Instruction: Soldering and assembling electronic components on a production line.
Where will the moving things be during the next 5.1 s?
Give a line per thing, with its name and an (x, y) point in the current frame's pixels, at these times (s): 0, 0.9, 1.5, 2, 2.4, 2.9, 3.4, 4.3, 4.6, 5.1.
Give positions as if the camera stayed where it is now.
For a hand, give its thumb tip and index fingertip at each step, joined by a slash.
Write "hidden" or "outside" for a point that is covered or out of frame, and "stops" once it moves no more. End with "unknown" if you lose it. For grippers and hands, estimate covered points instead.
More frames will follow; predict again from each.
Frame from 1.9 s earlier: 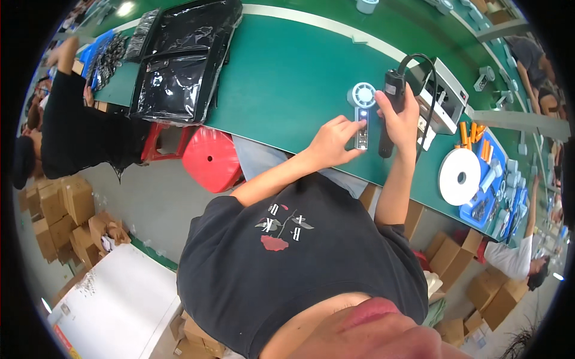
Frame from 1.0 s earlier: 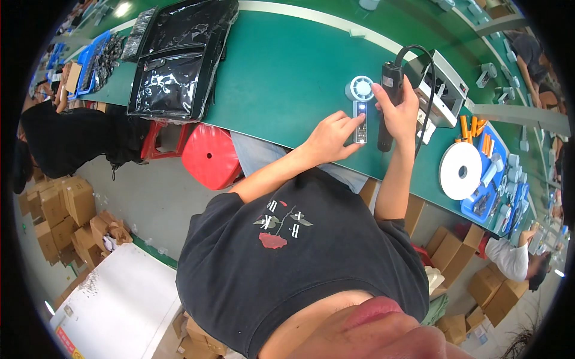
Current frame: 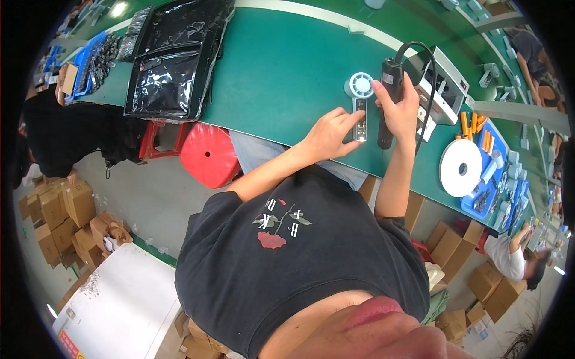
light blue handheld fan: (360, 101) (360, 100) (361, 100) (356, 84) (355, 76) (351, 79) stops

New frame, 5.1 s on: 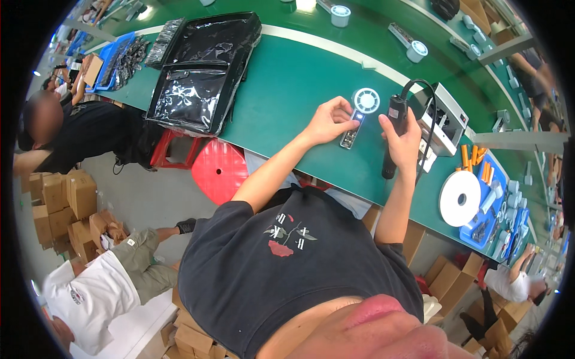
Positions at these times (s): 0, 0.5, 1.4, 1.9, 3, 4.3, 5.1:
black electric screwdriver: (394, 136) (394, 137) (394, 137) (394, 137) (394, 137) (392, 136) (416, 226)
light blue handheld fan: (359, 114) (360, 114) (360, 114) (359, 114) hidden (358, 112) (361, 59)
right hand: (381, 116)/(390, 109) (381, 116)/(390, 109) (381, 116)/(390, 109) (381, 116)/(389, 108) (380, 116)/(389, 108) (379, 117)/(389, 109) (432, 209)/(431, 200)

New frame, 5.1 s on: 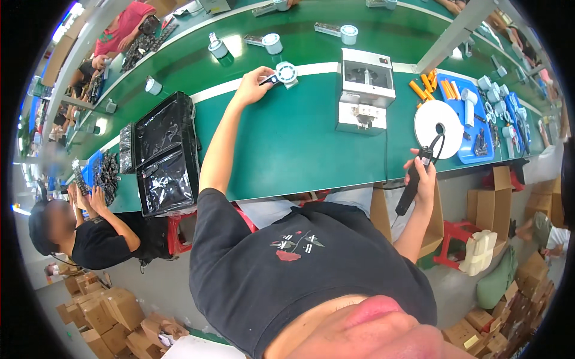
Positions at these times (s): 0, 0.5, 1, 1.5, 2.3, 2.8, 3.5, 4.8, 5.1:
black electric screwdriver: (413, 181) (404, 169) (404, 170) (404, 170) (406, 170) (400, 167) (435, 143) (367, 123) (364, 124)
light blue handheld fan: (341, 32) (341, 32) (341, 32) (341, 33) (322, 27) (322, 146) (334, 149) (340, 150) (340, 150)
left hand: (271, 84)/(272, 72) (271, 91)/(268, 78) (264, 76)/(268, 60) (314, 35)/(325, 21) (314, 53)/(286, 54) (332, 162)/(314, 165) (338, 187)/(339, 162) (345, 187)/(344, 163) (344, 188)/(344, 163)
right hand: (416, 157)/(412, 150) (406, 146)/(402, 144) (400, 147)/(398, 147) (400, 148)/(398, 147) (402, 150)/(400, 145) (395, 144)/(395, 141) (476, 123)/(450, 111) (375, 96)/(373, 98) (368, 97)/(371, 95)

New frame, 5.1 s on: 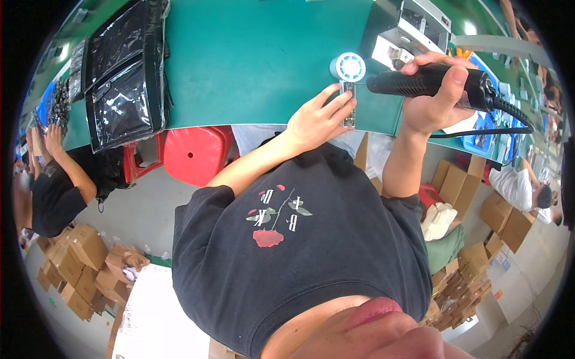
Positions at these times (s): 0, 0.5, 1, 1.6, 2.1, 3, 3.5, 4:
black electric screwdriver: (429, 85) (428, 87) (457, 90) (440, 117) (423, 116) (470, 79) (436, 113) (430, 117)
light blue handheld fan: (349, 84) (350, 85) (346, 78) (347, 63) stops
left hand: (344, 128)/(354, 102) (342, 129)/(355, 103) (346, 119)/(356, 95) (355, 105)/(360, 80) stops
right hand: (456, 65)/(449, 58) (446, 66)/(443, 61) (498, 78)/(480, 67) (470, 100)/(468, 97) (436, 98)/(447, 95) (498, 57)/(487, 56) (463, 95)/(460, 93) (440, 100)/(451, 96)

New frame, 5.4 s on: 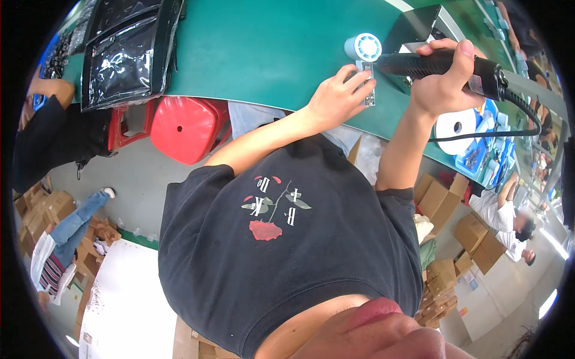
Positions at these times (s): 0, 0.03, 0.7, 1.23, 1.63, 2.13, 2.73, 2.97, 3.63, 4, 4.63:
black electric screwdriver: (438, 68) (438, 68) (418, 63) (422, 147) (412, 148) (412, 148) (414, 148) (438, 152) (480, 107) (452, 101) (445, 96)
light blue handheld fan: (365, 64) (365, 64) (355, 62) (359, 60) outside outside hidden hidden hidden hidden hidden
light blue handheld fan: hidden hidden hidden hidden outside outside outside (354, 57) (353, 79) stops
left hand: (360, 104)/(374, 84) (360, 104)/(374, 84) (358, 103)/(371, 82) (372, 84)/(367, 64) outside outside unknown
right hand: (465, 42)/(459, 43) (465, 42)/(459, 43) (435, 38)/(444, 39) (431, 126)/(430, 124) (418, 126)/(417, 127) (417, 126)/(417, 128) (424, 126)/(421, 126) (453, 134)/(450, 132) (505, 89)/(498, 91) (474, 82)/(474, 80) (464, 71)/(464, 74)

